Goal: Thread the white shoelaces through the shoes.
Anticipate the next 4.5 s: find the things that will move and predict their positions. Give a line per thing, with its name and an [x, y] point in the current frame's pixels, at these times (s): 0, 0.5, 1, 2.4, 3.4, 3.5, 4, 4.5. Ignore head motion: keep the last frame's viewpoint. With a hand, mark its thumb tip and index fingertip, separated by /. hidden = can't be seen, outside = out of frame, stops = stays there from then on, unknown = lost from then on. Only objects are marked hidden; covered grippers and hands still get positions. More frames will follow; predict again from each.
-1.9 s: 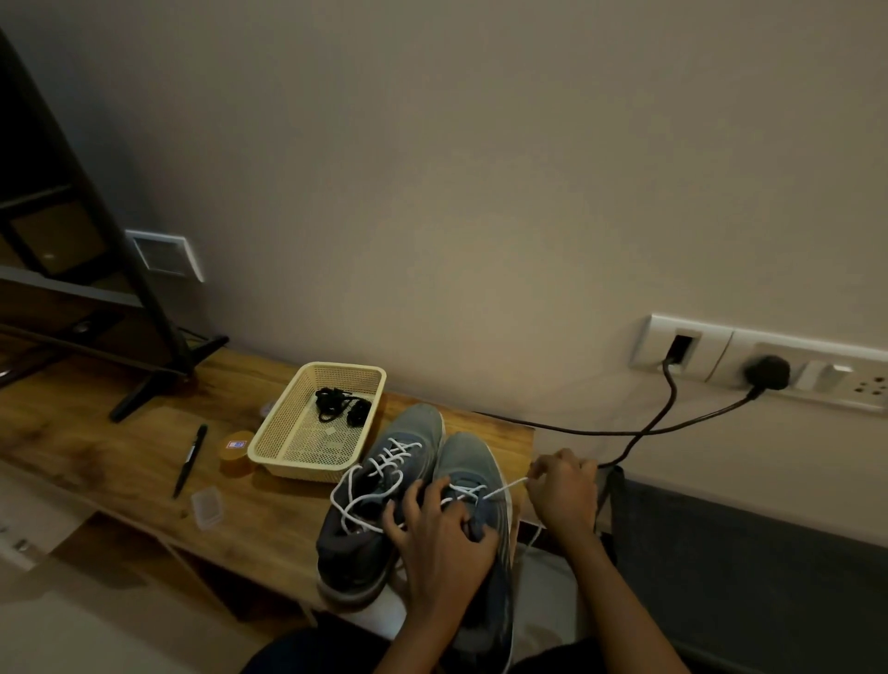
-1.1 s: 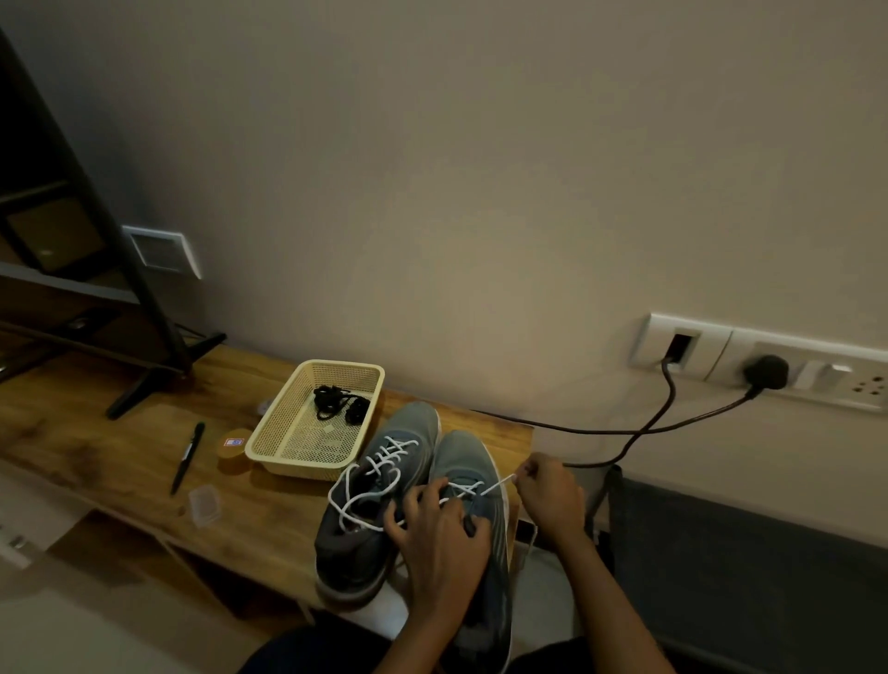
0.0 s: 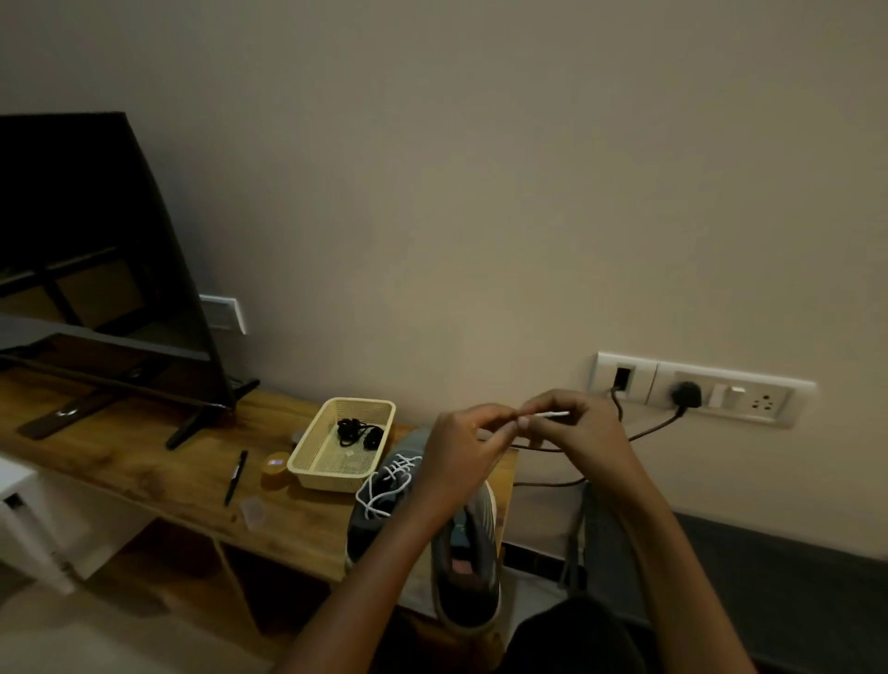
white shoelace: [534, 417] [484, 475] [456, 484] [448, 489] [459, 485] stops
left hand: [525, 421]/[527, 411] [447, 486]/[444, 477] [442, 495]/[439, 489] [437, 489]/[442, 497] [441, 478]/[446, 488] [443, 484]/[445, 490] [416, 473]/[418, 467] [426, 466]/[429, 466]
right hand: [517, 420]/[514, 417] [513, 418]/[506, 403] [462, 483]/[465, 479] [458, 492]/[452, 493] [464, 507]/[485, 503] [466, 507]/[481, 503] [463, 513]/[481, 510] [462, 514]/[480, 510]

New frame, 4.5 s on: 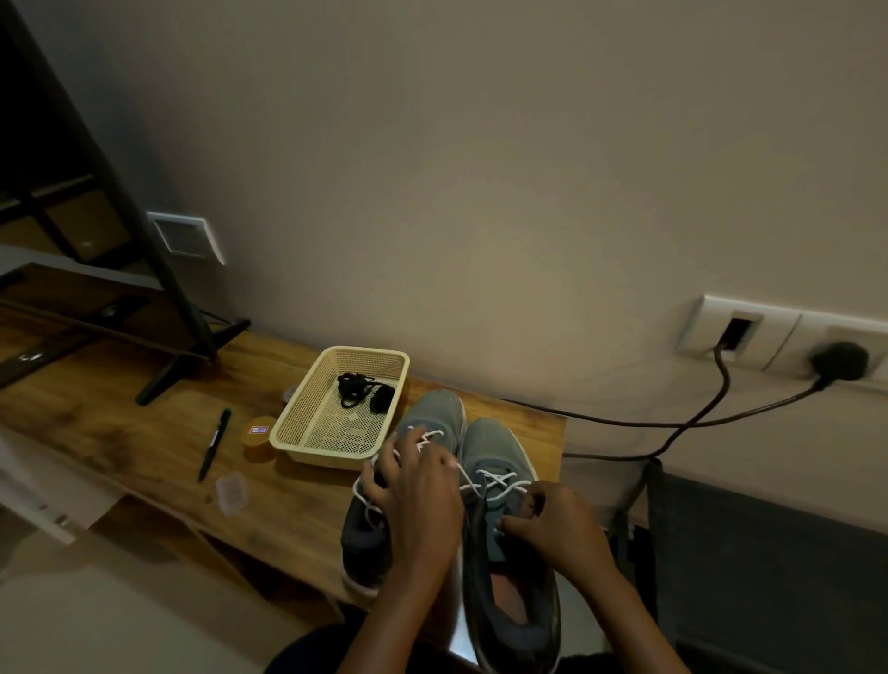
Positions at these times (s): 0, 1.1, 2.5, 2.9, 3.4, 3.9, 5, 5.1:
white shoelace: [491, 484] [495, 482] [494, 485] [493, 487] [523, 558] [493, 518] [504, 489] [503, 488]
left hand: [448, 455]/[452, 453] [483, 493]/[484, 488] [474, 479]/[483, 471] [467, 464]/[464, 466] [479, 352]/[489, 330] [409, 419]/[423, 408] [507, 489]/[510, 492] [505, 489]/[508, 490]
right hand: [497, 520]/[524, 519] [495, 522]/[521, 519] [493, 517]/[519, 518] [499, 535]/[519, 519] [502, 538]/[515, 532] [502, 523]/[502, 525] [536, 516]/[520, 511] [535, 516]/[521, 510]

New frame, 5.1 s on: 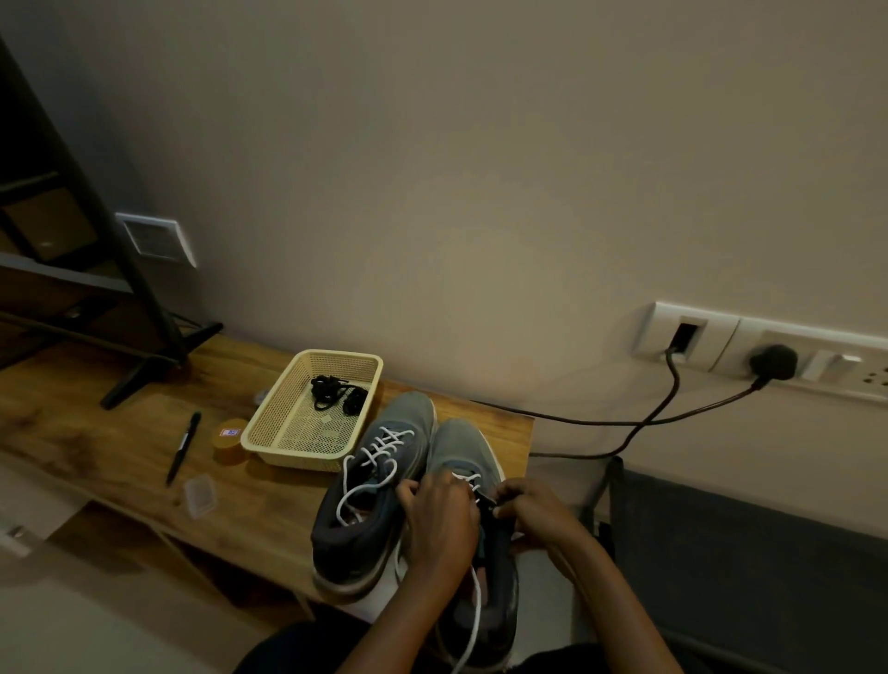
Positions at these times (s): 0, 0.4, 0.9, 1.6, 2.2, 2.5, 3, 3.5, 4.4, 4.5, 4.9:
left hand: [472, 486]/[476, 487] [461, 481]/[465, 481] [460, 479]/[465, 488] [462, 493]/[458, 474] [479, 514]/[466, 529] [477, 513]/[464, 526] [476, 513]/[464, 528] [476, 513]/[465, 528] [476, 519]/[466, 534] stops
right hand: [500, 510]/[487, 504] [494, 498]/[473, 497] [479, 512]/[467, 499] [507, 487]/[503, 477] [489, 504]/[489, 488] [484, 521]/[482, 505] [483, 517]/[483, 507] [475, 520]/[478, 500] [480, 535]/[478, 511] [485, 525]/[485, 510] [511, 483]/[506, 484]

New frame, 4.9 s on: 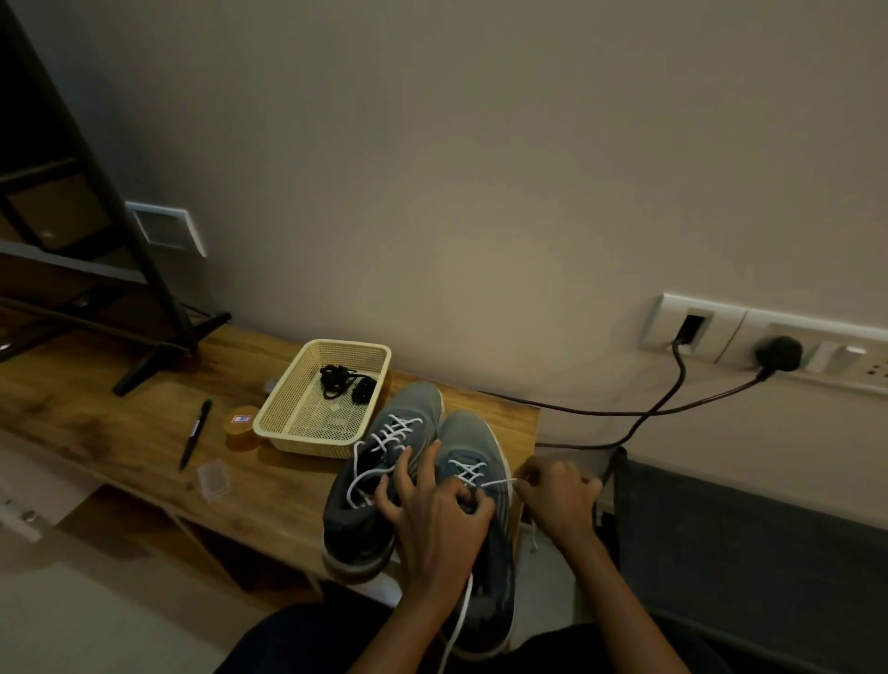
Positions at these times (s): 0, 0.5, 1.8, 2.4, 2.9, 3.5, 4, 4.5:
white shoelace: [475, 477] [469, 494] [474, 476] [464, 475] [463, 473] stops
left hand: [485, 505]/[472, 519] [447, 499]/[448, 486] [454, 457]/[461, 450] [456, 465]/[457, 450] [447, 492]/[449, 479] [435, 494]/[442, 484] [446, 494]/[453, 477] [447, 492]/[453, 475]
right hand: [519, 469]/[514, 471] [564, 470]/[557, 463] [506, 468]/[509, 475] [466, 476]/[460, 473] [479, 468]/[477, 479] [459, 512]/[466, 507] [464, 481]/[457, 486] [461, 477]/[460, 483]

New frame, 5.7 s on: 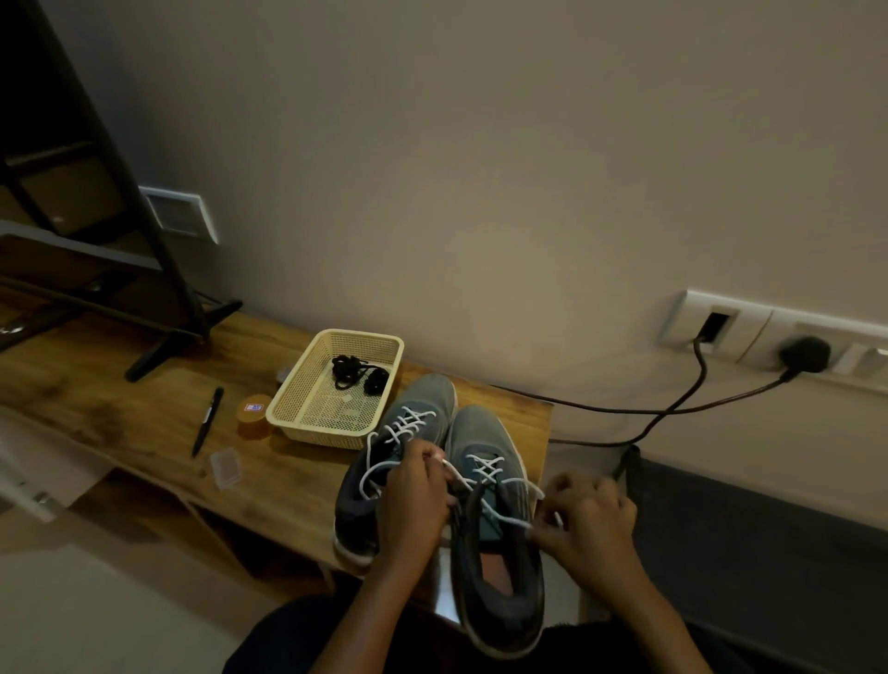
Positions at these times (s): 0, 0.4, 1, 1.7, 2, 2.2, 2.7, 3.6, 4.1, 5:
white shoelace: [488, 478] [487, 470] [481, 474] [480, 472] [484, 472] [482, 471] [484, 471] [485, 472] [481, 473] [493, 506]
left hand: [434, 448]/[444, 454] [458, 462]/[465, 472] [438, 454]/[437, 453] [417, 461]/[418, 459] [473, 480]/[471, 473] [451, 466]/[451, 464] [472, 480]/[469, 476] [470, 487]/[477, 482] [455, 472]/[470, 455] [420, 375]/[441, 408]
right hand: [512, 523]/[536, 529] [513, 452]/[514, 450] [495, 512]/[507, 504] [496, 506]/[503, 499] [495, 501]/[502, 489] [495, 503]/[500, 501] [493, 503]/[498, 502] [491, 499]/[504, 501] [486, 507]/[501, 507] [504, 526]/[498, 503]

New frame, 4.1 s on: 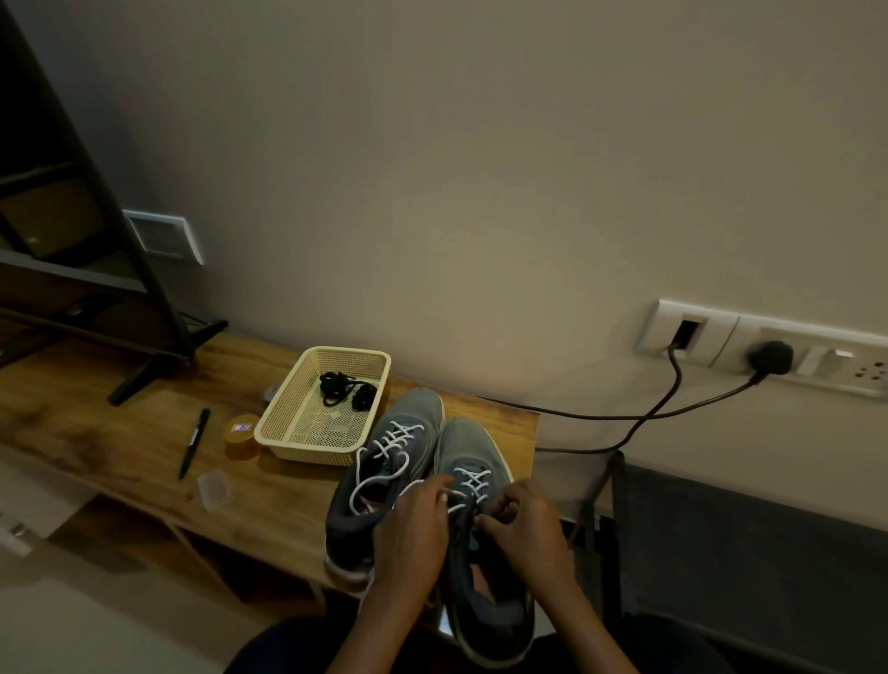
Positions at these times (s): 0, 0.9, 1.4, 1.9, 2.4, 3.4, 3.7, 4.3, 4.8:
white shoelace: [469, 484] [479, 515] [475, 510] [480, 481] stops
left hand: [443, 484]/[458, 467] [405, 391]/[426, 421] [450, 463]/[445, 456] [485, 491]/[483, 490] [488, 506]/[492, 484] [486, 510]/[478, 469] [486, 504]/[480, 465] [478, 508]/[474, 471] [481, 511]/[474, 492]
right hand: [475, 517]/[489, 517] [493, 536]/[487, 512] [482, 517]/[484, 517] [512, 516]/[502, 518] [512, 515]/[504, 517] [505, 494]/[498, 508] [496, 494]/[498, 506] [499, 498]/[496, 498] [518, 494]/[517, 476]

